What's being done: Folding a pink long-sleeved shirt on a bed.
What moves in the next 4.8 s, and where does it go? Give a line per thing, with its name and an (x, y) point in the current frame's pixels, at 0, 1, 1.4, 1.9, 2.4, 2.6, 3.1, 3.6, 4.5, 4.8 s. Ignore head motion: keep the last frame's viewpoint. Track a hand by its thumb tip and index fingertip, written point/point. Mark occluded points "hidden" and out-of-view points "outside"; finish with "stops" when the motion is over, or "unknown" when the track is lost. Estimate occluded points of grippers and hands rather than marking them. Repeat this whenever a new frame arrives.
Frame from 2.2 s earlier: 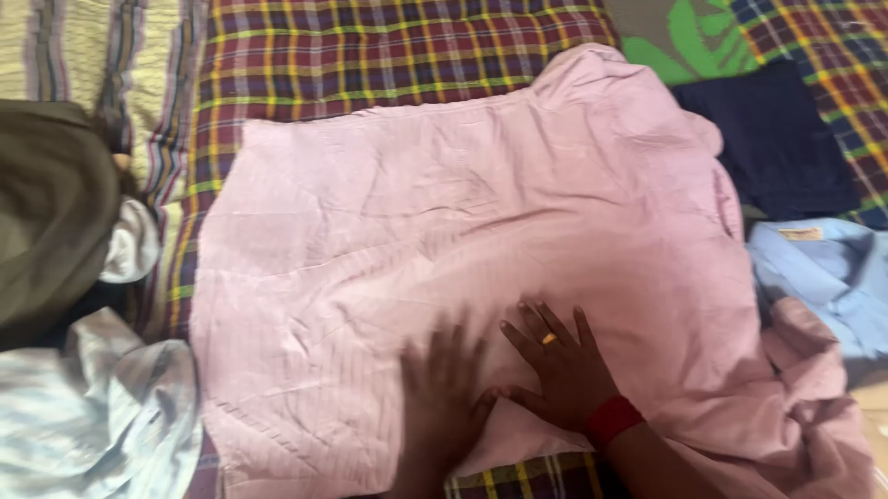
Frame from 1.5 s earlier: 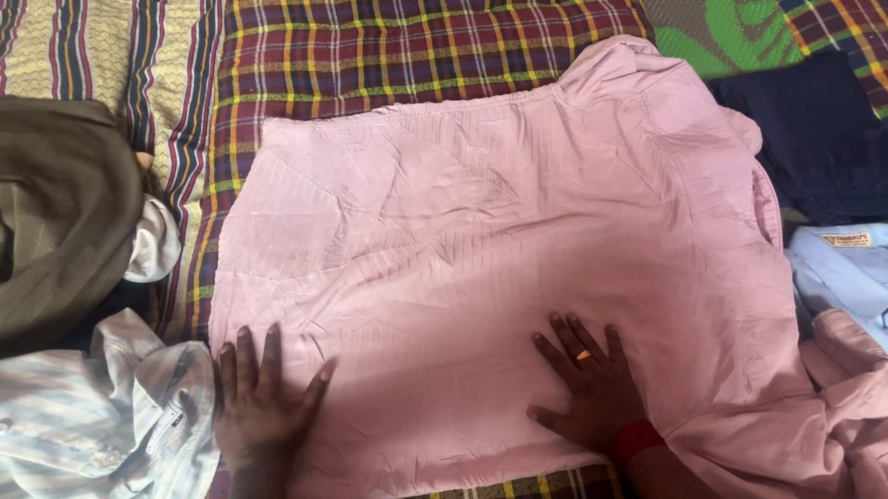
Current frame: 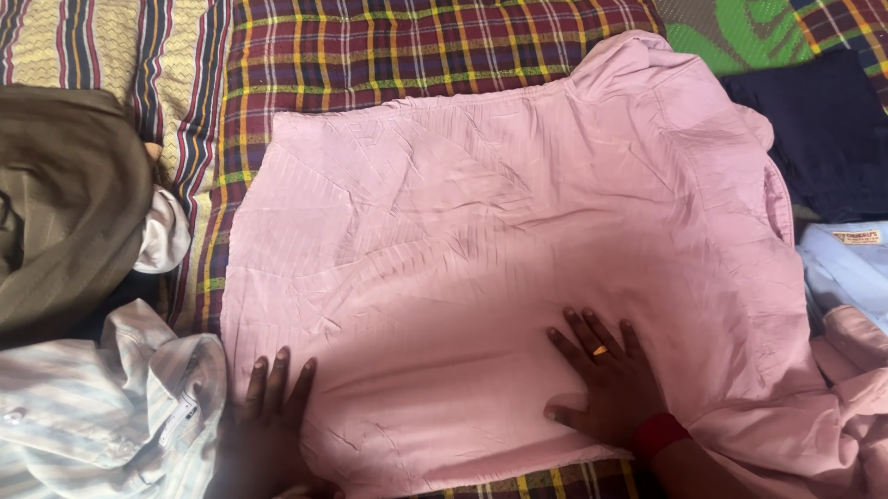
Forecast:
left hand: (331, 487)/(307, 364) (334, 487)/(312, 355) (337, 493)/(311, 356) (331, 478)/(310, 354) (335, 466)/(311, 356) (336, 471)/(311, 358) (337, 462)/(309, 362) (331, 486)/(309, 356) (326, 459)/(303, 362) (334, 439)/(301, 354)
right hand: (549, 411)/(550, 326) (593, 285)/(616, 232) (600, 294)/(628, 242) (415, 439)/(411, 356) (677, 324)/(753, 277) (491, 343)/(523, 275) (538, 289)/(554, 236) (573, 304)/(597, 248) (640, 353)/(684, 286) (482, 388)/(516, 309)

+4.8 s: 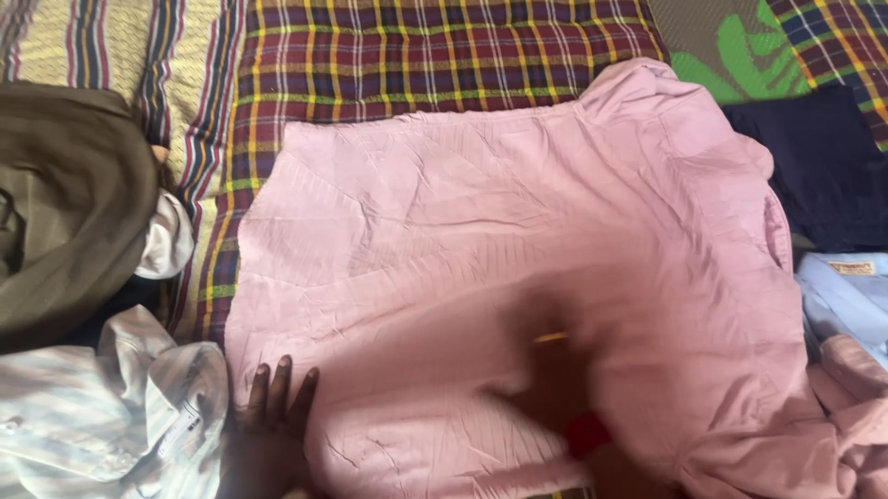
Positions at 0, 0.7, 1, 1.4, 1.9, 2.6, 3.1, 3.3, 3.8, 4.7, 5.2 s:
left hand: (338, 460)/(310, 372) (330, 454)/(310, 374) (325, 484)/(309, 373) (323, 495)/(305, 375) (327, 493)/(307, 377) (485, 318)/(474, 273) (406, 264)/(360, 211) (460, 238)/(466, 209) (375, 193)/(335, 155) (398, 343)/(358, 294) (464, 451)/(461, 401)
right hand: (490, 412)/(526, 332) (615, 315)/(661, 253) (427, 445)/(447, 361) (557, 431)/(553, 349) (613, 414)/(631, 329) (533, 284)/(549, 232) (559, 273)/(584, 203) (511, 230)/(522, 177) (529, 190)/(546, 135) (555, 350)/(570, 297) (586, 454)/(586, 389)

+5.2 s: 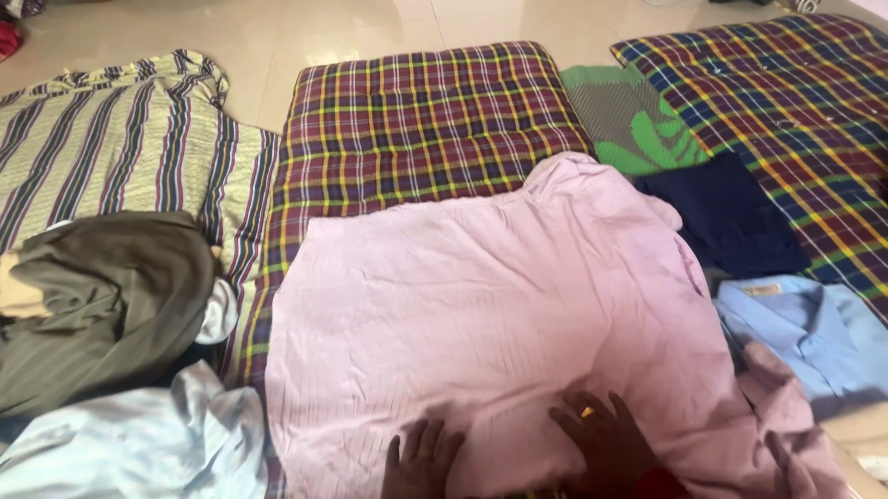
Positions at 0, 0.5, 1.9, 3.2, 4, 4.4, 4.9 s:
left hand: (460, 473)/(454, 424) (422, 476)/(420, 473) (552, 369)/(526, 323) (469, 422)/(439, 378) (374, 304)/(342, 268) (455, 283)/(443, 250) (437, 309)/(422, 274)
right hand: (570, 468)/(565, 409) (603, 458)/(599, 452) (555, 394)/(564, 330) (544, 395)/(553, 331) (546, 288)/(551, 245) (483, 288)/(482, 250) (474, 335)/(479, 292)

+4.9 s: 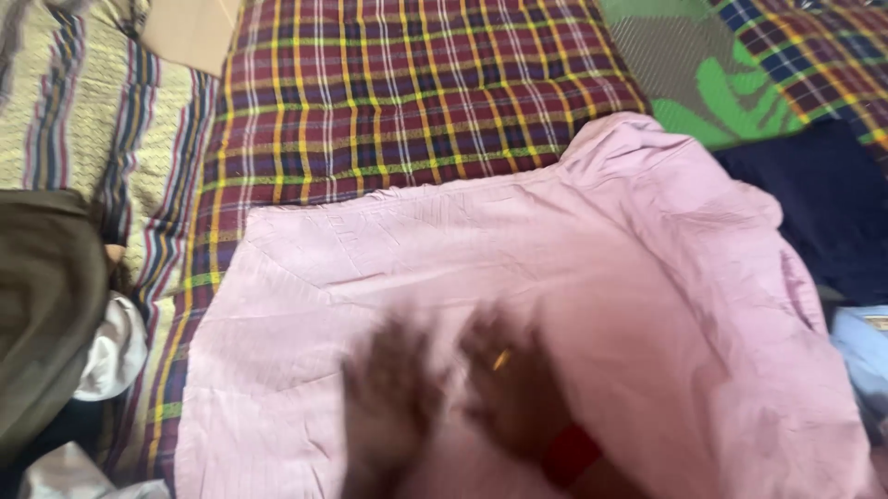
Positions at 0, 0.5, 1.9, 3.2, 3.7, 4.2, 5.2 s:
left hand: (427, 376)/(404, 327) outside/(359, 470) unknown
right hand: (479, 404)/(485, 342) outside/(603, 464) (530, 495)/(544, 416) (633, 411)/(646, 345) (499, 494)/(503, 410) (686, 442)/(701, 373) (677, 487)/(701, 399)

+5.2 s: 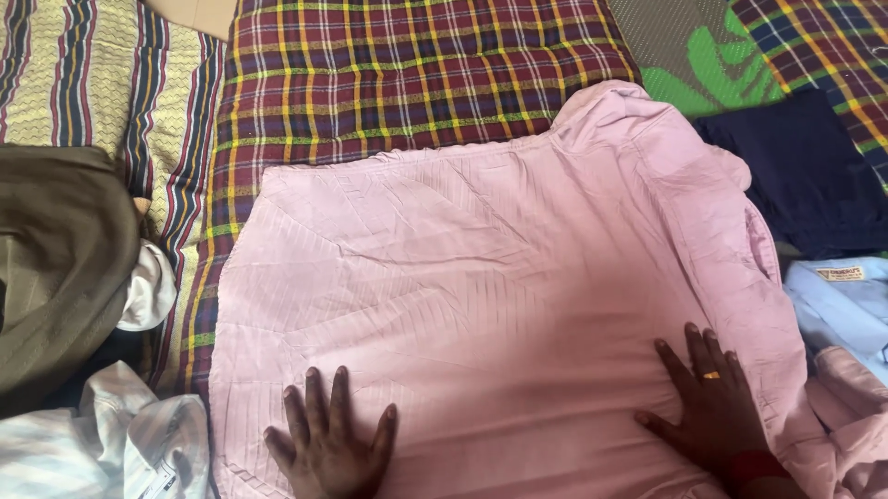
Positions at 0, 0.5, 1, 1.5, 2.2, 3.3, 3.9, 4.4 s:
left hand: (391, 409)/(337, 363) (444, 432)/(386, 372) (523, 483)/(476, 382) (357, 414)/(300, 373) (526, 443)/(496, 367) (509, 383)/(490, 332) (341, 331)/(307, 284) (408, 294)/(370, 245)
right hand: (637, 411)/(662, 337) outside/(519, 402) outside/(501, 388) stops

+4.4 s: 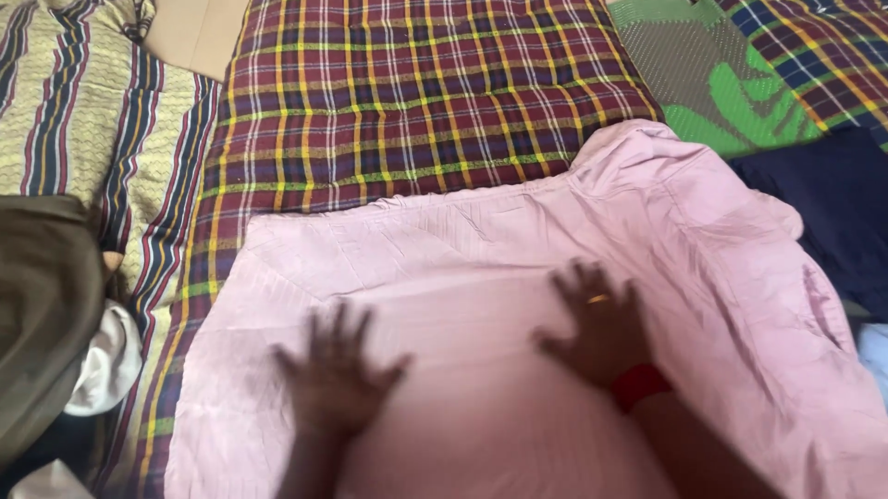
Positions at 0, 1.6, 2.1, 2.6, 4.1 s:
pink long-sleeved shirt: (524, 363) (510, 343) (531, 346) (530, 296) (556, 405)
left hand: (408, 357)/(366, 300) outside (249, 467)/(254, 440) (273, 325)/(269, 304) outside
right hand: (534, 338)/(555, 273) outside unknown

